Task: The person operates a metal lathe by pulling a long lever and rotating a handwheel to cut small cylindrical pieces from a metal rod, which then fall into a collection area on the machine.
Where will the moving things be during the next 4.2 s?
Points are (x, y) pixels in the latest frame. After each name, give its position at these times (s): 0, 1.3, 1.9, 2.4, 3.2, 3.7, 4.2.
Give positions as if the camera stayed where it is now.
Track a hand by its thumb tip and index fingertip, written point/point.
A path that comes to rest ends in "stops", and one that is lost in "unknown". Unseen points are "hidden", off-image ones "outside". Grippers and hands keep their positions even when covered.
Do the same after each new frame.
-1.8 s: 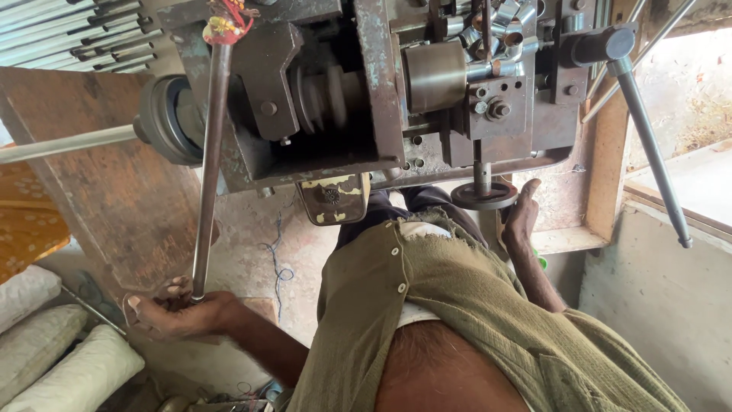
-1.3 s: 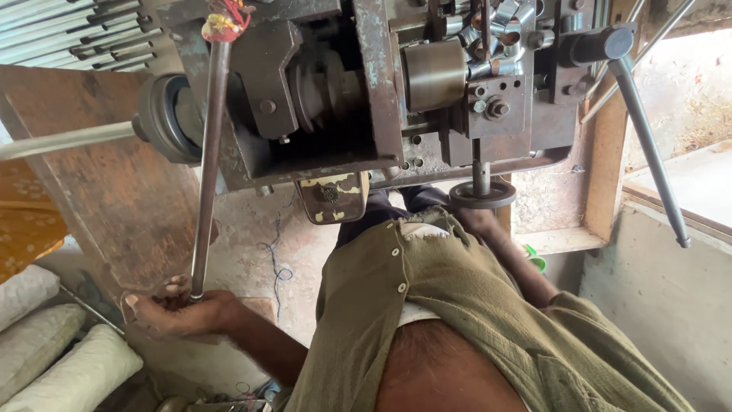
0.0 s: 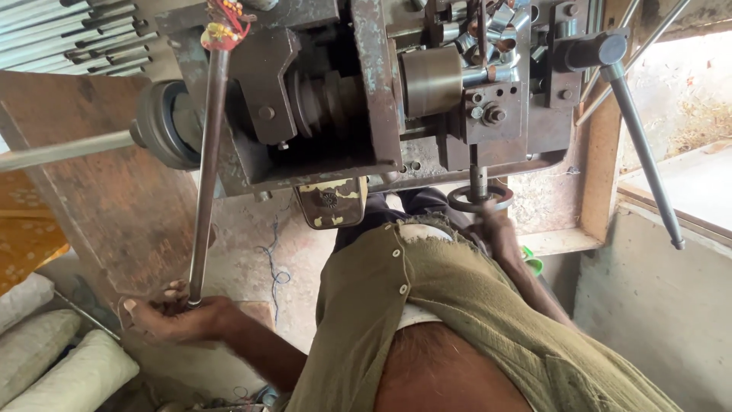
left hand: (138, 308)/(149, 290) (168, 289)/(136, 305) (151, 315)/(124, 306) (161, 294)/(128, 311) (153, 294)/(122, 303) (178, 285)/(143, 304) (187, 291)/(151, 306)
right hand: (487, 199)/(471, 213) (496, 200)/(488, 199) (452, 211)/(460, 203) (459, 208)/(457, 206) (536, 182)/(497, 191) (454, 202)/(447, 208) (462, 198)/(465, 199)

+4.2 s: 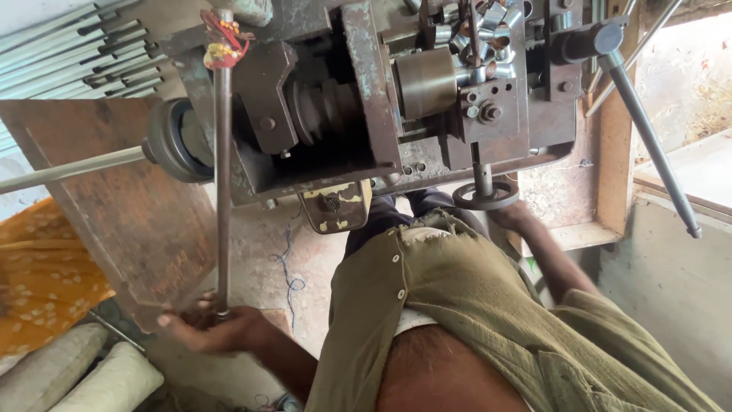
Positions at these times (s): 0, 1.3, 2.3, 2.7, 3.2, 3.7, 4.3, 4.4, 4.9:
long metal lever with red thread: (223, 187) (215, 186) (218, 188) (224, 189) (216, 188) (210, 185) (209, 181) (212, 181) (216, 185)
left hand: (195, 302)/(162, 317) (176, 304)/(147, 310) (184, 300)/(154, 314) (192, 298)/(150, 317) (149, 322)/(143, 307) (151, 316)/(139, 313) (164, 310)/(144, 303) (149, 311)/(150, 301) (179, 297)/(149, 306)
right hand: (466, 199)/(469, 200) (540, 180)/(503, 195) (485, 215)/(469, 213) (455, 206)/(450, 196) (451, 212)/(455, 214) (535, 182)/(496, 201) (533, 182)/(496, 189) (537, 181)/(496, 189) (473, 193)/(467, 196)

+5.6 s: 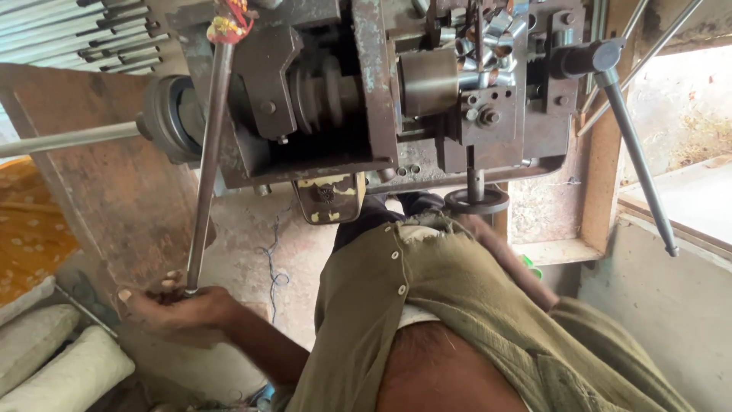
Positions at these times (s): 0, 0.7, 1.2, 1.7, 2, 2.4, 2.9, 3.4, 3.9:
left hand: (160, 279)/(125, 291) (142, 293)/(142, 279) (128, 295)/(130, 276) (154, 292)/(136, 289) (170, 282)/(141, 291) (175, 283)/(137, 297) (147, 294)/(119, 295) (129, 294)/(131, 281) (134, 299)/(130, 285)
right hand: (442, 213)/(435, 200) (523, 197)/(493, 202) (529, 188)/(492, 205) (458, 198)/(454, 206) (448, 214)/(443, 217) (442, 216)/(441, 204) (450, 215)/(451, 212) (527, 190)/(489, 205) (516, 194)/(488, 214)

